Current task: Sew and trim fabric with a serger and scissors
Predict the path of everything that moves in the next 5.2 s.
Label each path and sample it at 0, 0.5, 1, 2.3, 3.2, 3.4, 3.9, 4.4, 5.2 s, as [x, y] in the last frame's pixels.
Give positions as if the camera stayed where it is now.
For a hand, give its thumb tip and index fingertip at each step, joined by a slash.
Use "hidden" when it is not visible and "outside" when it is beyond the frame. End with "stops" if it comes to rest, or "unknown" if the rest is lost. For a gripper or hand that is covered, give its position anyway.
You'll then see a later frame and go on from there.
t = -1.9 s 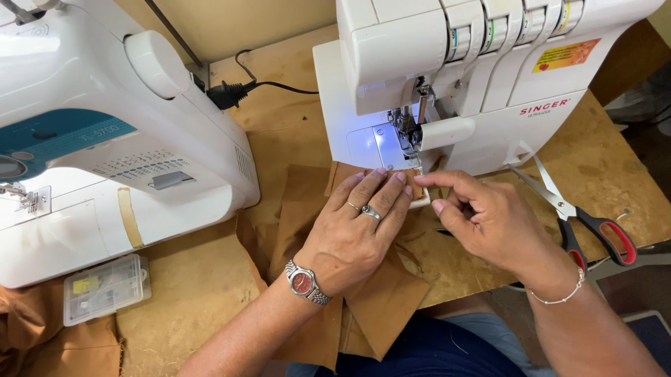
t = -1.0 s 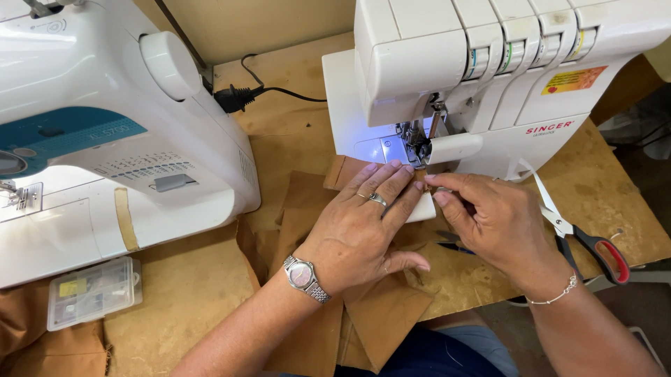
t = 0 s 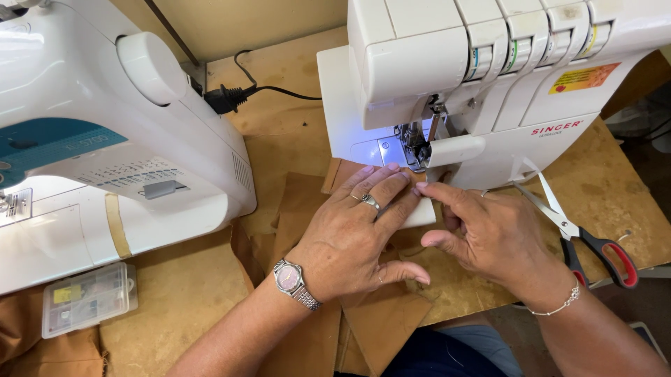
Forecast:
brown fabric piece with long strip ends: [362, 297] [361, 296] [356, 293] [336, 286] [348, 262] [354, 255] [343, 257] [315, 265] [331, 278]
small dark blue thread snips: [453, 255] [453, 255] [453, 255] [454, 257] [408, 179] [396, 155] [407, 169] [421, 236] [421, 236]
left hand: [433, 284]/[422, 188] [428, 285]/[419, 187] [425, 280]/[414, 179] [411, 247]/[389, 152] [352, 141]/[340, 152] [351, 133]/[333, 134] [325, 144]/[310, 153] [306, 179]/[296, 181] [286, 303]/[305, 285]
right hand: [425, 240]/[426, 184] [418, 242]/[429, 184] [418, 241]/[428, 177] [485, 271]/[471, 254] [424, 185]/[430, 159] [414, 160]/[422, 145] [420, 176]/[435, 155] [332, 262]/[340, 196] [384, 228]/[371, 220]

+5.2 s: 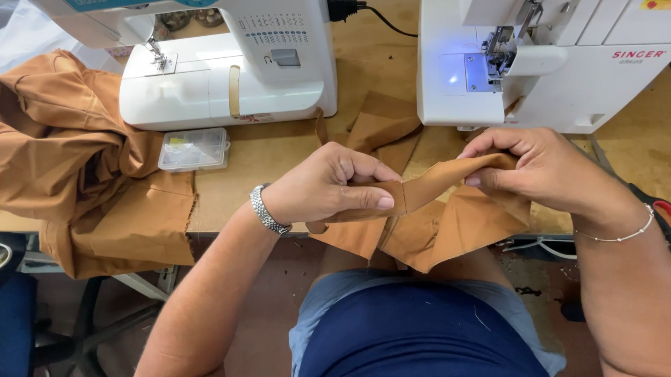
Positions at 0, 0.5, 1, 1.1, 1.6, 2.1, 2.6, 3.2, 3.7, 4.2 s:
brown fabric piece with long strip ends: [419, 204] [421, 202] [409, 215] [412, 204] [407, 208] [396, 202] [402, 198] [416, 203] [421, 205] [423, 205]
left hand: [392, 199]/[403, 196] [390, 197]/[404, 195] [423, 186]/[415, 186] [400, 186]/[390, 195] [386, 180]/[394, 181] [315, 143]/[312, 143] [343, 143]/[346, 148] [394, 145]/[369, 130] [399, 136]/[392, 106] [401, 139]/[401, 147]
right hand: [471, 179]/[460, 169] [494, 183]/[487, 183] [426, 192]/[419, 180] [447, 174]/[447, 173] [473, 192]/[473, 174] [454, 195]/[458, 204] [452, 190]/[447, 193] [454, 182]/[450, 184] [455, 175]/[453, 182] [461, 171]/[457, 177]

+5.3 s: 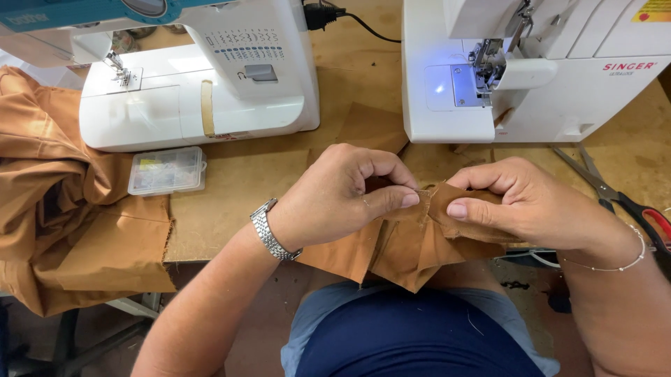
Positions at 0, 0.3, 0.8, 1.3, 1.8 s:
brown fabric piece with long strip ends: [409, 225] [408, 224] [397, 221] [391, 220] [425, 209]
left hand: [418, 196]/[416, 203] [399, 183]/[410, 189] [365, 145]/[356, 148] [339, 122]/[326, 128] [419, 218]/[388, 200]
right hand: [449, 207]/[446, 225] [451, 206]/[448, 223] [456, 194]/[460, 211] [444, 173]/[439, 173] [474, 144]/[472, 150]

